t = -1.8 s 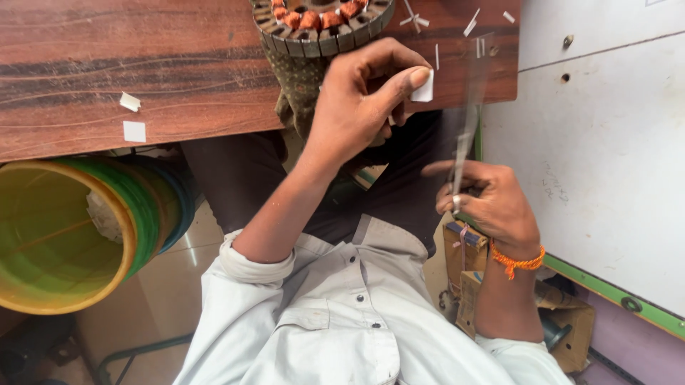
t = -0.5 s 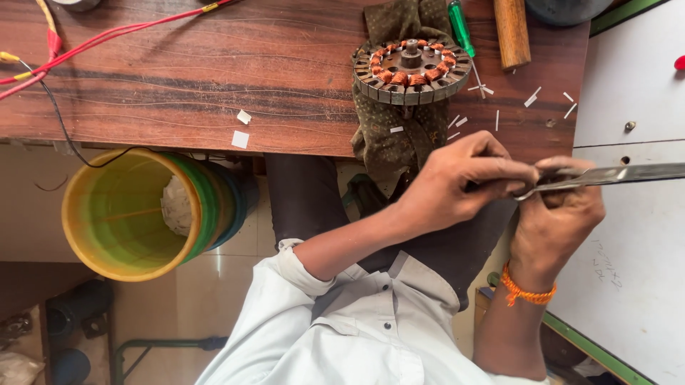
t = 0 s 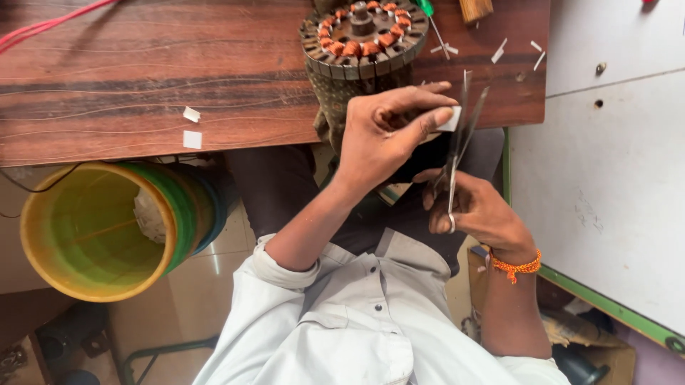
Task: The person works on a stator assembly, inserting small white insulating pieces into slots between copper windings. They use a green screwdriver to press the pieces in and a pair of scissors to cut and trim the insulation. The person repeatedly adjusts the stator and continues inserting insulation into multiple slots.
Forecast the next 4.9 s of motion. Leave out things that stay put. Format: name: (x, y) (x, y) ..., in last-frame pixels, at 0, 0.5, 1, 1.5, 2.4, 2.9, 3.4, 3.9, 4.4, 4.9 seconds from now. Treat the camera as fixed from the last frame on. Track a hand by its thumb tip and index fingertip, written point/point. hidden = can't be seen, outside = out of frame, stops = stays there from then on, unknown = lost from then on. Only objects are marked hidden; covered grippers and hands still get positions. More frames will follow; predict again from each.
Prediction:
metal scissors: (458, 152) (447, 154) (445, 154) (444, 154) (462, 161) (453, 161) (489, 78) (499, 86) stops
small white insulation piece: (451, 119) (443, 116) (445, 115) (441, 114) (462, 125) (455, 126) (457, 112) (407, 149) (389, 175) (386, 167)
left hand: (443, 113)/(449, 103) (440, 110)/(444, 104) (441, 105)/(445, 102) (437, 104)/(440, 102) (452, 120)/(459, 110) (447, 118)/(452, 116) (443, 110)/(445, 109) (403, 145)/(401, 141) (381, 172)/(384, 169) (380, 165)/(380, 159)
right hand: (435, 213)/(420, 174) (424, 238)/(409, 190) (423, 239)/(413, 189) (432, 228)/(423, 199) (425, 243)/(417, 189) (422, 239)/(421, 201) (493, 141)/(515, 102) (422, 157)/(426, 131) (396, 178)/(398, 169) (390, 165)/(392, 159)

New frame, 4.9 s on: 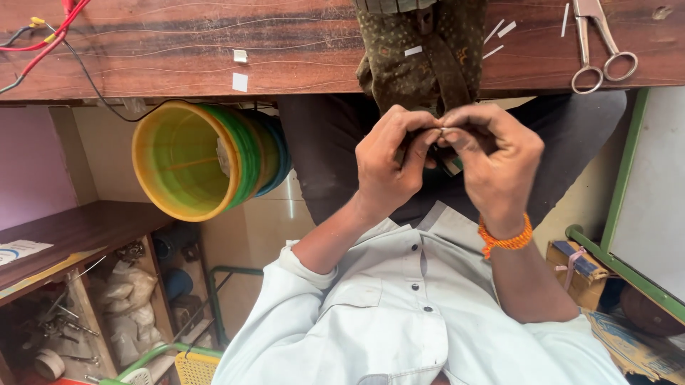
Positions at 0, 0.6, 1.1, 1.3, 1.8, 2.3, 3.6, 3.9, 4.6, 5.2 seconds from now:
small white insulation piece: (441, 130) (477, 125) (457, 132) (455, 133) (450, 135) (461, 137) (458, 162) (448, 159) (588, 126) (466, 10)
stator with copper windings: (407, 4) (407, 4) (407, 4) (407, 4) (407, 4) (407, 4) hidden hidden outside outside
left hand: (434, 127)/(434, 119) (456, 130)/(457, 115) (436, 134)/(446, 121) (456, 143)/(453, 124) (444, 139)/(442, 131) (453, 136)/(449, 123) (453, 174)/(445, 156) (439, 166)/(430, 162) outside outside
right hand: (445, 127)/(450, 121) (484, 117)/(500, 102) (458, 125)/(469, 119) (462, 129)/(471, 128) (456, 136)/(468, 125) (453, 138)/(472, 122) (474, 159)/(466, 151) (462, 158)/(455, 151) (595, 133)/(585, 121) (469, 5)/(483, 6)

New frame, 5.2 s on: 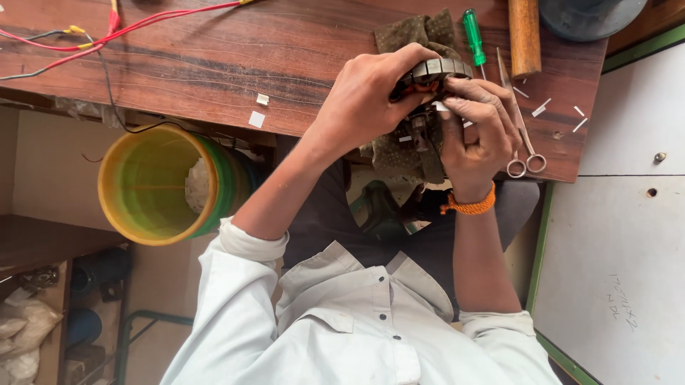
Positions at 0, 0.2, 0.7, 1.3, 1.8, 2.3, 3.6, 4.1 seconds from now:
small white insulation piece: (441, 106) (435, 101) (431, 122) (458, 86) (458, 88) (451, 103) (466, 100) (456, 38)
stator with copper windings: (430, 83) (429, 76) (430, 80) (439, 78) (442, 82) (437, 96) (455, 88) (433, 101)
left hand: (430, 92)/(436, 55) (425, 91)/(433, 40) (423, 87)/(437, 48) (434, 86)/(443, 60) (443, 94)/(445, 62) (428, 107)/(445, 67) (441, 110)/(427, 91) (427, 133)/(441, 74)
right hand: (444, 103)/(453, 106) (438, 95)/(446, 96) (429, 111)/(441, 109) (463, 85)/(473, 86) (463, 87)/(472, 80) (457, 99)/(468, 95) (470, 92)/(480, 92) (471, 43)/(481, 37)

